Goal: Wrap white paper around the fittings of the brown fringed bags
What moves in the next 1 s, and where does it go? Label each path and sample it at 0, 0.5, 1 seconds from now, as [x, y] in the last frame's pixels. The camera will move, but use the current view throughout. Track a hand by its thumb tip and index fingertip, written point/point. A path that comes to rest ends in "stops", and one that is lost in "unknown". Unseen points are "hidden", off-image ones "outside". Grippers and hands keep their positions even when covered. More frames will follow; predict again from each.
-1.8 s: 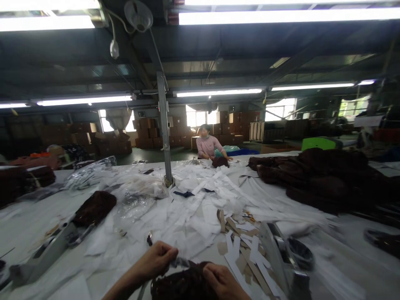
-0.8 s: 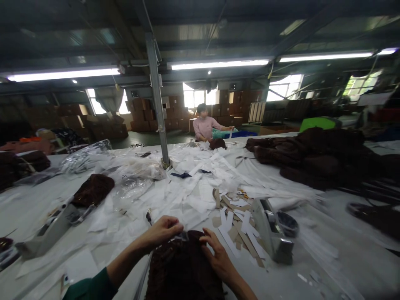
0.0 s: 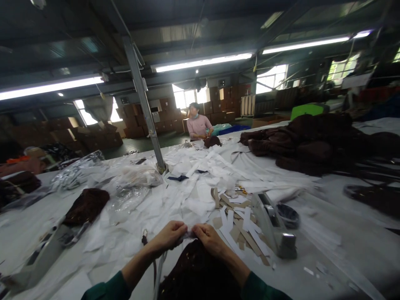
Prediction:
bag strap in white sleeve: [189, 232] [189, 241] [193, 253]
left hand: [190, 224]/[184, 237] [188, 235]/[179, 247] [197, 247]/[188, 251]
right hand: [192, 230]/[192, 237] [198, 247]/[196, 240] [199, 247]/[195, 242]

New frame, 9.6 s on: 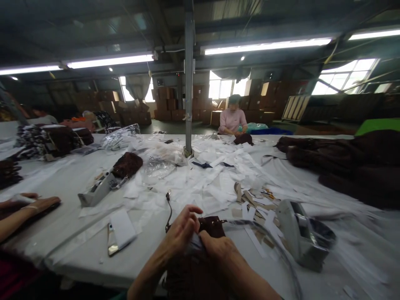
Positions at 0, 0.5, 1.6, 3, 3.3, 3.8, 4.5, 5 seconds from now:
bag strap in white sleeve: [196, 240] [191, 216] [200, 184] [210, 189] [206, 187] [212, 198] [214, 198] [209, 198]
right hand: [198, 245]/[198, 245] [191, 221]/[197, 221] [197, 187]/[201, 189] [215, 188]/[219, 189] [207, 191]/[212, 194] [211, 204]/[213, 203] [207, 211]/[209, 203] [204, 208]/[207, 206]

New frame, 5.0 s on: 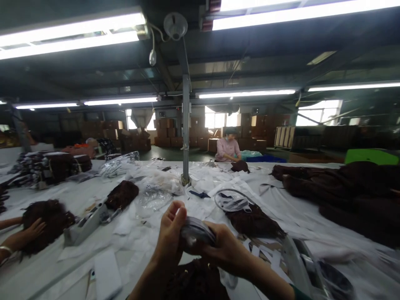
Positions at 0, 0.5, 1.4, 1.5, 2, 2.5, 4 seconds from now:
bag strap in white sleeve: [197, 234] [192, 229] [193, 235] [193, 234] [194, 243] [198, 248] [203, 274]
left hand: [189, 209]/[187, 213] [184, 204]/[184, 209] [195, 214]/[195, 213] [188, 209]/[191, 211] [191, 218]/[192, 221] [197, 221]/[197, 224] [196, 273]/[193, 287]
right hand: [193, 245]/[196, 243] [190, 231]/[193, 234] [192, 235]/[195, 237] [191, 232]/[193, 235] [192, 240]/[197, 243] [194, 241]/[201, 245] [257, 292]/[257, 286]

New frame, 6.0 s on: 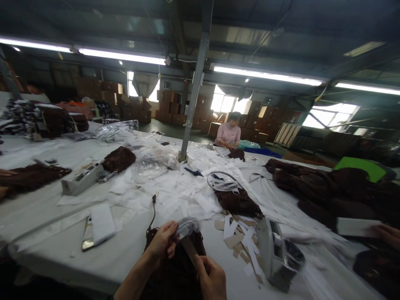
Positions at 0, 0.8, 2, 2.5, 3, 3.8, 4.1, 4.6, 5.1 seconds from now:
bag strap in white sleeve: [186, 227] [185, 242] [176, 259] [178, 246] [174, 247] [179, 238] [177, 241] [176, 247] [178, 246]
white and tan paper strip: [189, 249] [177, 239] [174, 256] [175, 243] [174, 245] [175, 238] [175, 248] [174, 245] [178, 244]
left hand: [178, 220]/[177, 230] [179, 246]/[172, 230] [176, 254]/[180, 263] [176, 246]/[177, 257] [171, 234]/[171, 249] [173, 236]/[175, 243] [176, 249]/[179, 245] [178, 242]/[177, 243] [177, 246]/[176, 240]
right hand: [195, 253]/[193, 263] [182, 251]/[178, 247] [178, 246]/[173, 249] [183, 254]/[175, 245] [178, 251]/[173, 239] [178, 247]/[174, 241] [181, 247]/[178, 232] [186, 247]/[173, 245] [190, 253]/[183, 240]

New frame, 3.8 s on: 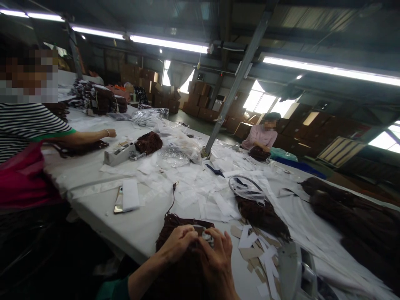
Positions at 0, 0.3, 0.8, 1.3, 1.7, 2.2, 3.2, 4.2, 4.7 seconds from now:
bag strap in white sleeve: [202, 236] [201, 238] [200, 244] [201, 243] [205, 251] [207, 253] hidden [211, 255] [215, 258]
white and tan paper strip: [199, 235] [198, 244] [198, 242] [201, 242] [193, 249] [194, 250] hidden [212, 264] [212, 259]
left hand: [198, 232]/[198, 240] [200, 247]/[202, 243] [202, 240]/[200, 240] [201, 243]/[200, 237] [196, 250]/[193, 244] [197, 251]/[192, 245] unknown
right hand: [200, 244]/[197, 237] [204, 246]/[203, 230] [211, 248]/[198, 242] [212, 255]/[207, 239] outside outside outside [214, 268]/[208, 283] [215, 267]/[209, 283]

